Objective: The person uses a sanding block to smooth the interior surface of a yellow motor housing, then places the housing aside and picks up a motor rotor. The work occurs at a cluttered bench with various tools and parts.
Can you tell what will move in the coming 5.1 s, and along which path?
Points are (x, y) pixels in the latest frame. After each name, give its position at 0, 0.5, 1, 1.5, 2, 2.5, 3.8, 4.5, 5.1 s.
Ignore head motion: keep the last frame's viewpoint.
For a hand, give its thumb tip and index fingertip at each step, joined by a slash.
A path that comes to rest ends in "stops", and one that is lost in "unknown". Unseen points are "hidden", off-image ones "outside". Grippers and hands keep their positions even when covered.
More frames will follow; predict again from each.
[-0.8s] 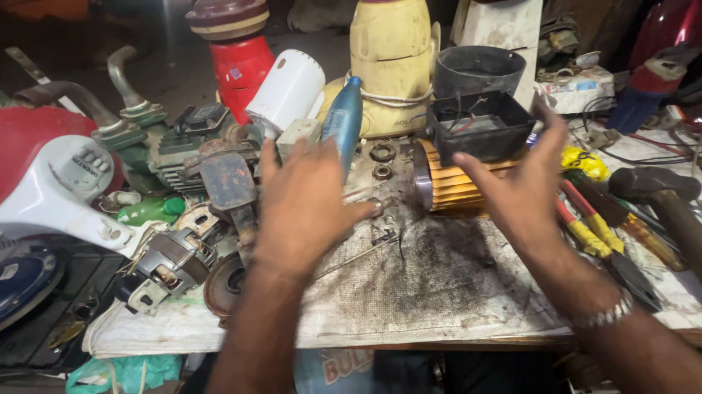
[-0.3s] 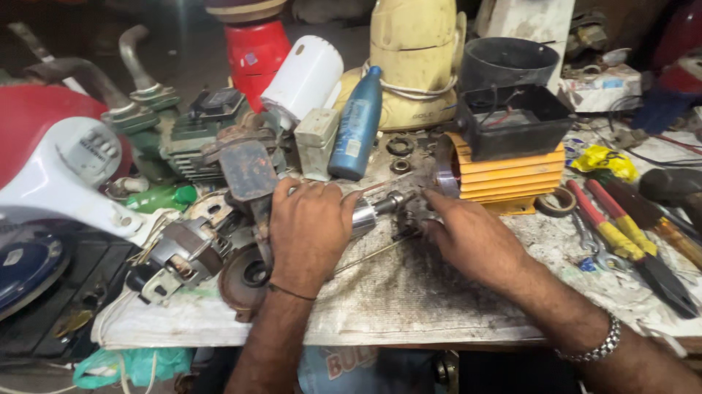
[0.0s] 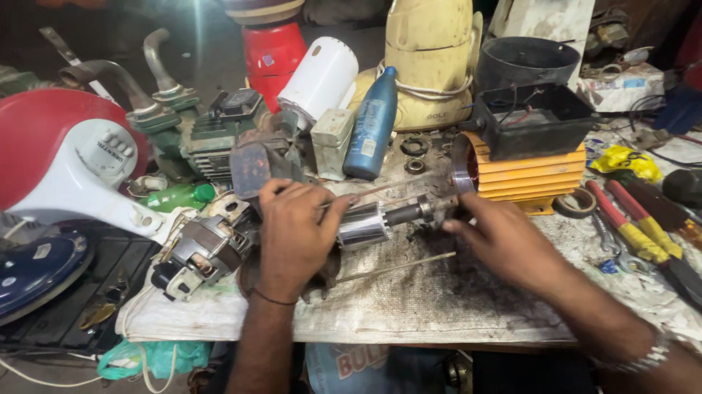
motor rotor with rusty pump housing: (353, 225) (351, 250) (365, 274) (368, 269) (357, 263) (356, 266) (349, 262) stops
left hand: (352, 199)/(333, 208) (363, 226)/(339, 224) (382, 254)/(355, 245) (386, 276)/(365, 242) (385, 296)/(395, 257) (393, 305)/(394, 264) (320, 237)/(280, 198) (312, 233)/(272, 197) (314, 236)/(274, 200)
right hand: (444, 225)/(457, 210) (463, 249)/(480, 252) (469, 333)/(478, 302) (466, 323)/(471, 301) (467, 333)/(469, 305) (469, 324)/(470, 299) (462, 301)/(470, 296) (404, 318)/(405, 237) (459, 323)/(470, 245)

